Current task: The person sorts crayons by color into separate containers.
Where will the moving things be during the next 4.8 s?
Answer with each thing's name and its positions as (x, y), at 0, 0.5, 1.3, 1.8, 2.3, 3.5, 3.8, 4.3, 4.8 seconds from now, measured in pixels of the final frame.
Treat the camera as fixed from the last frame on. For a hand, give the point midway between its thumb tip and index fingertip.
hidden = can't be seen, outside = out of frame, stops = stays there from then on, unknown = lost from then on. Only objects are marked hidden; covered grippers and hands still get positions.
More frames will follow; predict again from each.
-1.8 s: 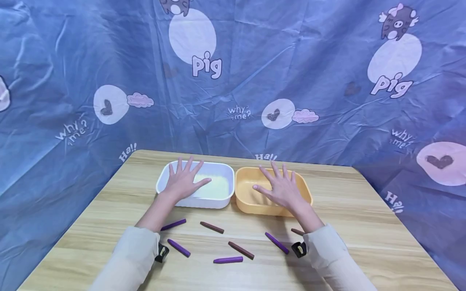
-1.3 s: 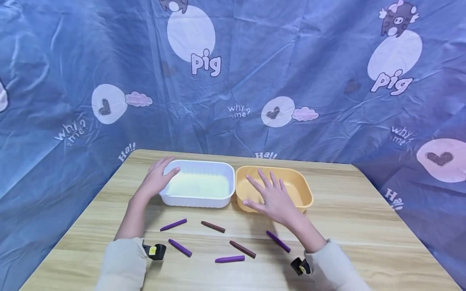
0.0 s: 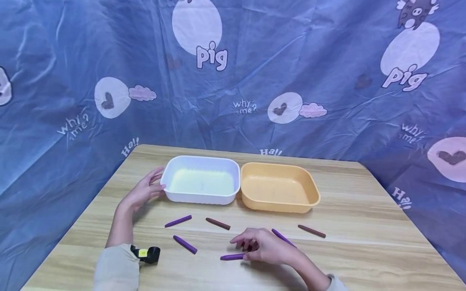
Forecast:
purple crayon: (234, 257) (235, 257) (236, 241) (229, 215) (218, 198) (202, 166) (202, 168) (204, 177) (203, 179)
right hand: (241, 254) (243, 262) (247, 244) (239, 217) (229, 200) (211, 167) (211, 170) (213, 177) (213, 178)

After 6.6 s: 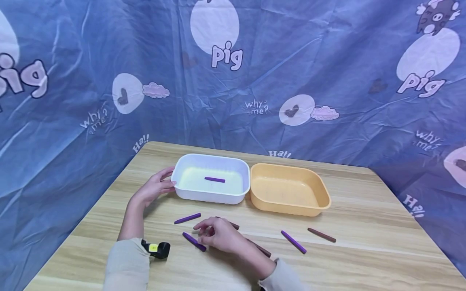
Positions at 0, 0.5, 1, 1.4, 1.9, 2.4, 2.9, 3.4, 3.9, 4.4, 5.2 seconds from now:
purple crayon: (194, 242) (193, 241) (194, 241) (200, 226) (209, 200) (211, 183) (209, 174) (210, 176) (213, 181) stops
right hand: (199, 239) (197, 247) (200, 245) (206, 230) (217, 204) (220, 186) (217, 176) (217, 178) (221, 182) (221, 181) (205, 192)

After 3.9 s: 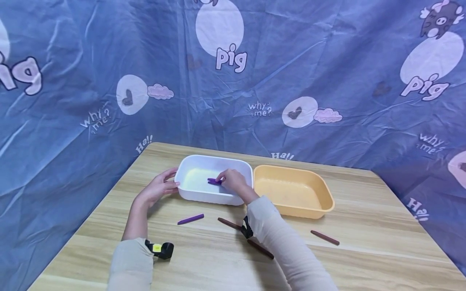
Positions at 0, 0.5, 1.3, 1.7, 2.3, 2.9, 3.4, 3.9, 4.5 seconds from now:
right hand: (224, 183) (224, 182) (208, 192) (198, 208) (201, 218) (201, 220) (200, 220) (201, 218) (204, 217)

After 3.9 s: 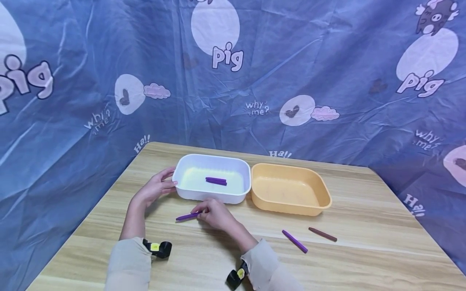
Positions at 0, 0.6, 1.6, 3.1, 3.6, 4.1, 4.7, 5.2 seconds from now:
purple crayon: (189, 217) (190, 216) (207, 176) (219, 177) stops
right hand: (199, 217) (202, 216) (218, 178) (229, 179) (228, 175) (230, 173) (254, 189) (290, 215)

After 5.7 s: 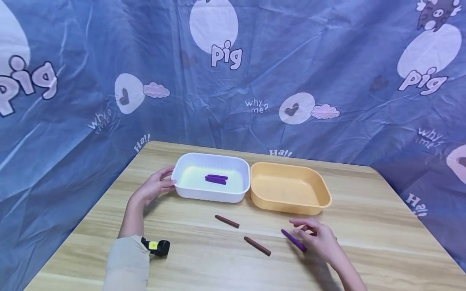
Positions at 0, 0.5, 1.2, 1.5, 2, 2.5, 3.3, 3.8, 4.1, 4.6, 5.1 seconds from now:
purple crayon: (293, 240) (293, 240) (293, 240) (293, 239) (294, 240) (292, 239) (280, 215) (266, 194) (257, 186) (240, 178) (225, 178)
right hand: (298, 230) (302, 241) (301, 247) (301, 247) (303, 248) (303, 247) (291, 221) (276, 200) (267, 191) (251, 181) (231, 180)

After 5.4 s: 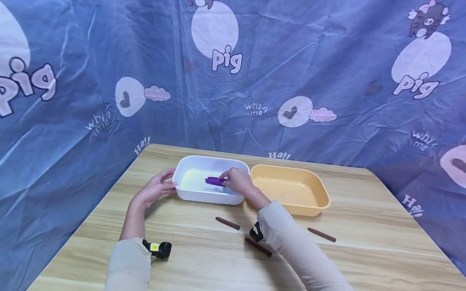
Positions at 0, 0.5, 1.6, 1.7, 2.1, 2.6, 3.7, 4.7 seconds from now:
left hand: (178, 178) (177, 178) (178, 175) (177, 173) (171, 158) (193, 159) (227, 211) (229, 223)
right hand: (225, 183) (222, 184) (254, 173) (261, 172) (307, 177) (336, 186) (332, 189) (332, 189)

